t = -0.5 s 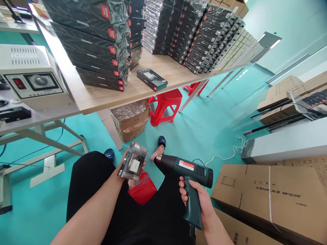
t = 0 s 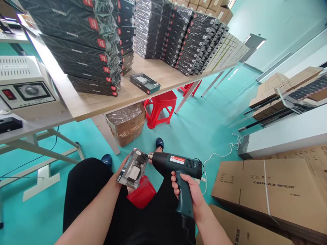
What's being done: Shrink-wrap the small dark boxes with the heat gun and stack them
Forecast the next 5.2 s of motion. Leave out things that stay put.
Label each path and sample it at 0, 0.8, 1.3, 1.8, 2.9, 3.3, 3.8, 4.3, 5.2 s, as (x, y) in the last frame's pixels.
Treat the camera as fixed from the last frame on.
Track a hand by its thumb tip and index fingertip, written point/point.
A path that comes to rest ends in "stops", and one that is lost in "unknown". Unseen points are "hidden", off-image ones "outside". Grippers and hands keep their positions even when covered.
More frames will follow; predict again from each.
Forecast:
dark green heat gun: (181, 167) (160, 170) (174, 153) (173, 167) (165, 182) (171, 178) (170, 169) (163, 165) (175, 165)
small dark product box: (133, 168) (134, 162) (136, 166) (136, 164) (136, 160) (131, 159) (131, 158) (127, 157) (131, 158)
right hand: (180, 174)/(174, 173) (162, 187)/(158, 187) (169, 162)/(164, 161) (174, 179)/(170, 178) (163, 199)/(158, 197) (170, 190)/(165, 188) (164, 183)/(159, 180) (162, 177)/(158, 174) (174, 174)/(169, 172)

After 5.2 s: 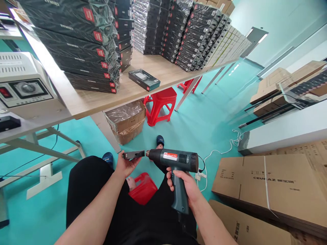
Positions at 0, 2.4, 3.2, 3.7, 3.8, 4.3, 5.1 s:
dark green heat gun: (177, 162) (179, 166) (188, 169) (187, 165) (186, 162) (175, 183) (170, 188)
small dark product box: (132, 155) (138, 167) (143, 159) (142, 162) (140, 162) (134, 161) (130, 159)
left hand: (127, 151)/(131, 152) (135, 162)/(136, 160) (138, 162)/(140, 156) (136, 164)/(138, 157) (135, 164)/(137, 158) (129, 158)/(131, 155) (126, 155)/(127, 153)
right hand: (176, 170)/(170, 169) (177, 182)/(171, 179) (187, 181)/(181, 179) (184, 174)/(179, 172) (182, 172)/(176, 170) (176, 201)/(170, 197) (170, 207)/(164, 201)

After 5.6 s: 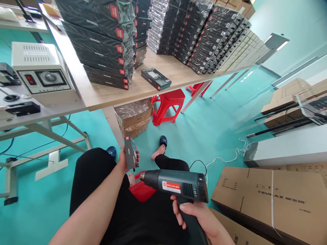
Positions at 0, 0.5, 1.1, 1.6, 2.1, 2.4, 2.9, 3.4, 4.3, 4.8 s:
dark green heat gun: (181, 187) (196, 179) (196, 170) (193, 169) (177, 165) (178, 164) (174, 170) (185, 166) (187, 164) (184, 165)
small dark product box: (130, 153) (144, 156) (148, 156) (149, 158) (143, 157) (143, 157) (141, 158) (147, 157) stops
left hand: (128, 146)/(136, 147) (144, 157)/(145, 151) (142, 160)/(146, 155) (142, 161)/(147, 157) (141, 163)/(148, 157) (141, 162)/(148, 156) (143, 162)/(148, 157) (141, 161)/(147, 155) (140, 160)/(145, 153) (138, 159)/(143, 153)
right hand: (180, 205)/(172, 199) (194, 192)/(185, 187) (194, 180)/(187, 177) (189, 180)/(183, 178) (174, 180)/(169, 177) (175, 179)/(170, 177) (172, 183)/(167, 180) (182, 178)/(176, 176) (184, 173)/(179, 172) (179, 175)/(174, 174)

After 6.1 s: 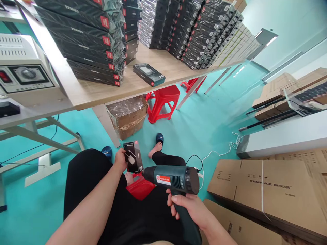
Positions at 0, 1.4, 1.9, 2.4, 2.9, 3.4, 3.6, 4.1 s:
dark green heat gun: (174, 180) (180, 150) (163, 166) (173, 154) (178, 157) (181, 162) (170, 164) (175, 158)
small dark product box: (133, 157) (133, 159) (134, 160) (134, 160) (134, 159) (135, 154) (129, 151) (132, 150)
left hand: (127, 151)/(130, 149) (130, 145)/(142, 152) unknown
right hand: (173, 197)/(167, 193) (177, 158)/(171, 157) (166, 183)/(161, 182) (173, 168)/(168, 166) (177, 170)/(172, 168) (178, 175)/(173, 173) (168, 177)/(163, 174) (169, 167)/(165, 165)

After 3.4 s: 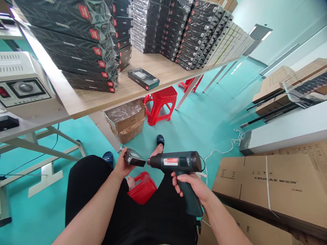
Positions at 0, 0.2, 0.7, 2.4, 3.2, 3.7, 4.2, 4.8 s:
dark green heat gun: (179, 163) (168, 166) (173, 159) (165, 174) (166, 147) (171, 147) (160, 151) (169, 170)
small dark product box: (134, 158) (128, 155) (131, 154) (129, 160) (132, 162) (133, 162) (132, 165) (132, 157)
right hand: (177, 177)/(172, 175) (167, 179)/(161, 176) (167, 169)/(164, 168) (172, 192)/(165, 189) (164, 158)/(160, 157) (164, 156)/(161, 155) (161, 168)/(157, 167) (173, 182)/(167, 180)

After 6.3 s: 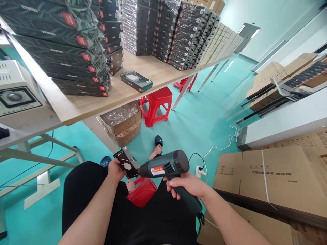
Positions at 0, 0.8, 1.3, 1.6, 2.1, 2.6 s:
dark green heat gun: (168, 168) (181, 167) (178, 161) (177, 158) (174, 154) hidden
small dark product box: (127, 163) (137, 154) (146, 146) (154, 80) (143, 72) (145, 66)
right hand: (170, 182)/(166, 181) (177, 175)/(172, 175) unknown

